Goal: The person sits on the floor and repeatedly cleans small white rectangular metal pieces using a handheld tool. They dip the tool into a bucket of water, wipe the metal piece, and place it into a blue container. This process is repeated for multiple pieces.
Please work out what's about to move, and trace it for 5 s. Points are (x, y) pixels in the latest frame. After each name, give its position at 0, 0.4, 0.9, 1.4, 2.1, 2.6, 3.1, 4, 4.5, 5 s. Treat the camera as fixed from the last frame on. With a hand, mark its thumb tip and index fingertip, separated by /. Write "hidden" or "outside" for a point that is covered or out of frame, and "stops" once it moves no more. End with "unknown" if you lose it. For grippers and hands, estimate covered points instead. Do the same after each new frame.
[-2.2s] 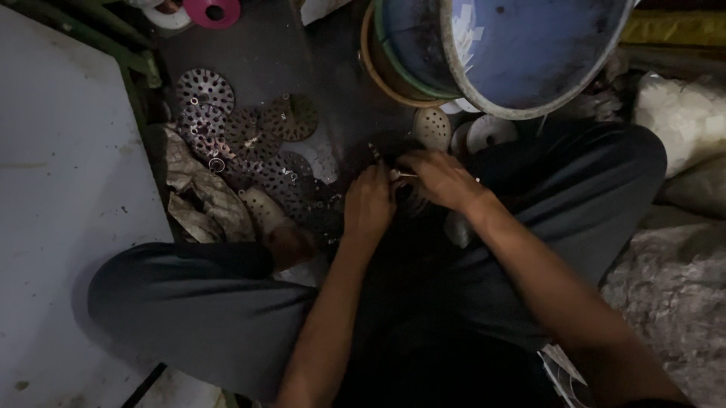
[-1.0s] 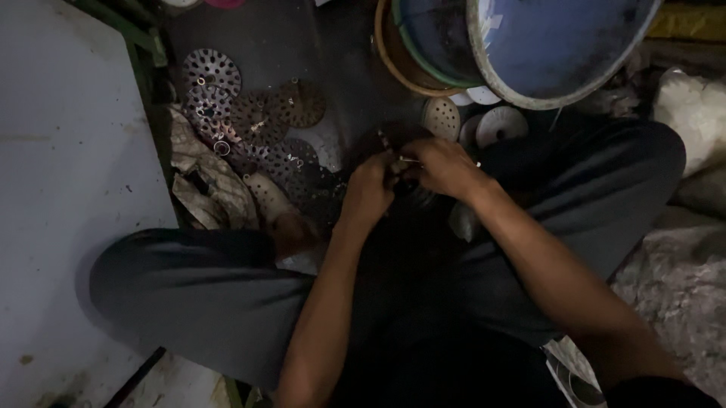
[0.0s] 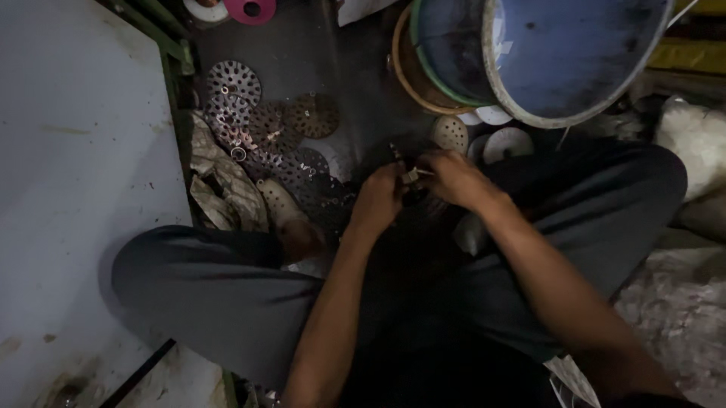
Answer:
thin metal rod tool: (425, 172) (422, 176) (426, 175) (456, 206) (442, 200) (430, 203) (444, 187) (443, 186) (441, 182) (434, 177)
left hand: (401, 187)/(403, 167) (396, 187)/(400, 163) (388, 188)/(396, 171) (385, 188)/(391, 182) (383, 185)/(388, 178) (378, 193)/(389, 179) (376, 193)/(387, 180) (392, 187)/(396, 163) (389, 193)/(397, 171) (396, 202)/(408, 176)
right hand: (425, 183)/(415, 164) (427, 179)/(414, 160) (430, 180)/(415, 159) (434, 187)/(431, 162) (417, 191)/(416, 164) (417, 189)/(410, 168) (415, 191)/(407, 159) (426, 180)/(422, 162) (424, 183)/(423, 168) (423, 188)/(424, 173)

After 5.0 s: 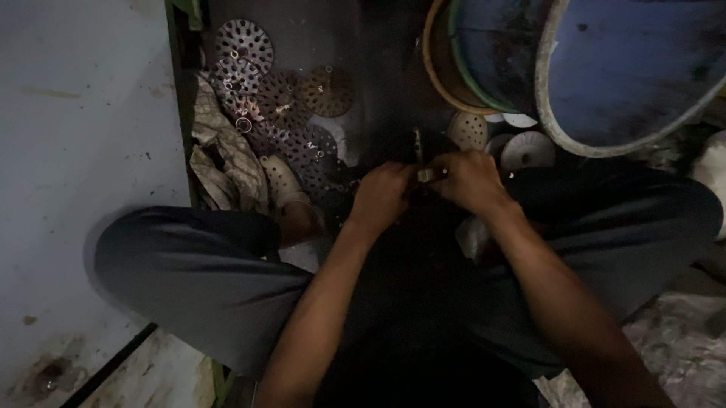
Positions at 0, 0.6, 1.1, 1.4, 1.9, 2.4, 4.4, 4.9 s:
round metal disc assembly with spindle: (424, 173) (420, 169) (418, 165) (416, 167) (417, 168) (416, 166) (419, 167) (425, 154)
thin metal rod tool: (445, 172) (441, 170) (440, 162) (443, 162) (458, 165) (463, 185) hidden hidden
left hand: (401, 194)/(417, 169) (406, 183)/(409, 160) (400, 189)/(404, 166) (394, 184)/(398, 157) (403, 183)/(404, 164) (408, 180)/(411, 161) (396, 189)/(394, 181) (406, 172)/(413, 149)
right hand: (431, 183)/(434, 167) (426, 182)/(420, 158) (425, 178)/(423, 153) (426, 179)/(425, 155) (437, 184)/(441, 149) (444, 194)/(447, 178) outside (512, 63)/(524, 52)

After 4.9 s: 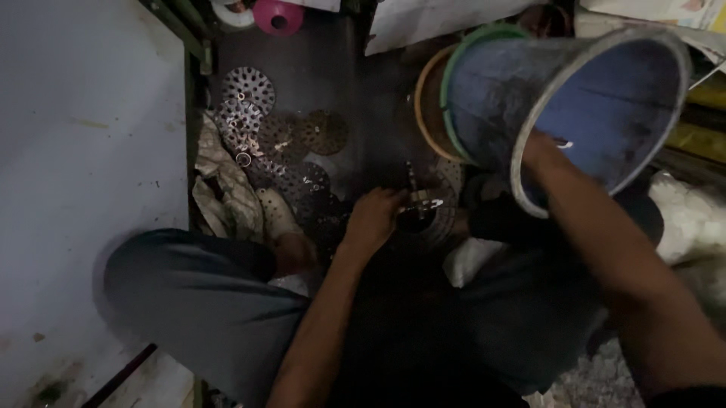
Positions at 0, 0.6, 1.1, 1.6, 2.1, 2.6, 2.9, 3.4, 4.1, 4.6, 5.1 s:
round metal disc assembly with spindle: (417, 196) (417, 204) (414, 207) (418, 211) (416, 203) (416, 203) (416, 203) (416, 203) (416, 203) (418, 199) (414, 194)
thin metal rod tool: hidden (530, 85) (615, 65) (649, 96) (455, 254) (420, 225) (413, 227) (421, 223) (421, 217) (422, 214) (429, 213)
small white rectangular piece: hidden hidden (562, 73) (578, 95) (412, 246) (396, 204) (409, 212) (411, 221) hidden hidden hidden
left hand: (401, 212)/(407, 191) (401, 214)/(404, 192) (397, 222)/(397, 207) (413, 220)/(408, 206) (411, 241)/(412, 220) (391, 207)/(389, 197) (403, 217)/(403, 206) (412, 220)/(413, 212) (418, 224)/(414, 210) (393, 215)/(403, 195) (397, 222)/(406, 189)
right hand: (492, 118)/(501, 109) (525, 92)/(530, 77) (567, 63)/(573, 64) (582, 93)/(584, 88) (430, 260)/(436, 233) (417, 236)/(406, 214) (424, 234)/(418, 208) (427, 223)/(422, 215) (424, 229)/(423, 218) (429, 217)/(430, 215) (418, 220)/(436, 201)

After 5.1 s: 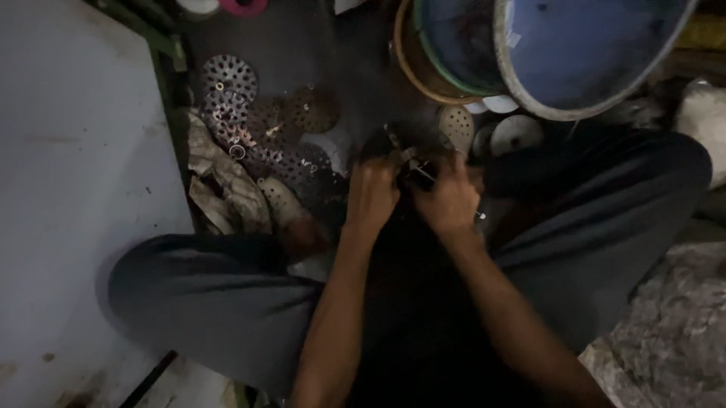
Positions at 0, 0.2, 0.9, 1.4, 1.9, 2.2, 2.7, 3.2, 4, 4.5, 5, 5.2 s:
round metal disc assembly with spindle: (406, 155) (407, 158) (418, 168) (415, 167) (412, 165) (410, 166) (416, 168) (414, 166) (409, 161) (421, 169) (421, 173) (416, 175)
thin metal rod tool: (424, 172) (424, 170) (437, 155) (432, 157) (427, 157) (426, 156) hidden hidden (518, 27) (623, 18) (590, 13) outside
small white rectangular piece: hidden hidden hidden hidden hidden hidden hidden hidden hidden (565, 6) (540, 13) outside
left hand: (392, 187)/(396, 151) (389, 181)/(404, 156) (410, 182)/(410, 164) (410, 176)/(408, 163) (409, 174)/(404, 164) (403, 175)/(407, 160) (406, 180)/(404, 159) (396, 183)/(386, 169) (387, 173)/(381, 164) (402, 173)/(396, 159) stops
right hand: (414, 182)/(430, 158) (421, 179)/(426, 142) (421, 179)/(420, 155) (416, 179)/(420, 153) (425, 175)/(420, 152) (427, 178)/(420, 150) (455, 147)/(459, 112) (535, 6)/outside (513, 37)/(515, 23) (573, 19)/(576, 18) (555, 17)/(557, 17) outside/(572, 3)

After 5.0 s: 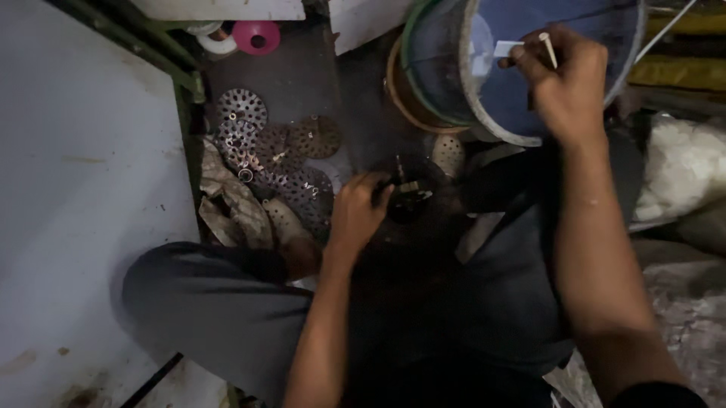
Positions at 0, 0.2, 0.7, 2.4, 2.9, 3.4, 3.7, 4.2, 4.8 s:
round metal disc assembly with spindle: (407, 187) (402, 188) (392, 177) stops
thin metal rod tool: (549, 50) (582, 26) (403, 214) hidden hidden hidden hidden hidden hidden
small white rectangular piece: (507, 50) (523, 28) (385, 198) hidden hidden hidden hidden (404, 186) (413, 185)
right hand: (520, 53)/(523, 53) (533, 32)/(533, 42) (408, 200)/(380, 187) unknown

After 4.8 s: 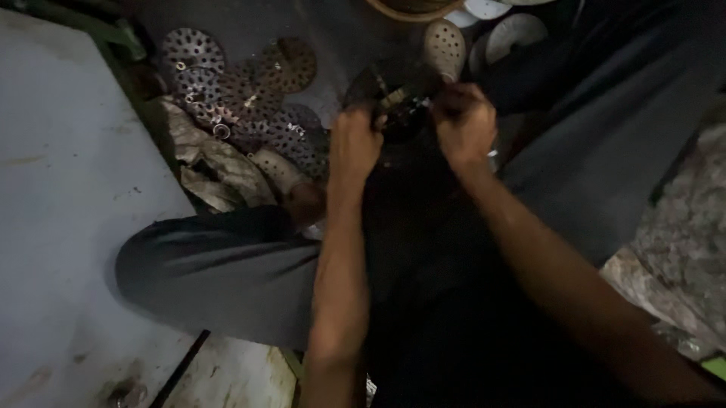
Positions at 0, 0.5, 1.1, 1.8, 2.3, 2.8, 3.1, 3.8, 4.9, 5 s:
round metal disc assembly with spindle: (392, 100) (398, 97) (393, 93) (385, 94) (381, 91) (384, 89) (382, 94) (387, 95) (392, 89) (393, 93)
thin metal rod tool: hidden hidden hidden (427, 91) (411, 82) (413, 76) (411, 80) (411, 83) (415, 77) (417, 78)
left hand: (379, 118)/(373, 109) (379, 116)/(384, 95) (373, 125)/(382, 93) (366, 120)/(361, 103) (364, 114)/(362, 96) (369, 112)/(366, 93) (376, 113)/(369, 89) (399, 101)/(389, 89) stops
right hand: (437, 106)/(436, 101) (425, 106)/(425, 98) (419, 102)/(419, 93) (414, 108)/(417, 62) (392, 102)/(396, 62) (404, 94)/(404, 68) (401, 98)/(402, 75) (401, 104)/(401, 74) (406, 98)/(404, 72) (408, 97)/(403, 70)

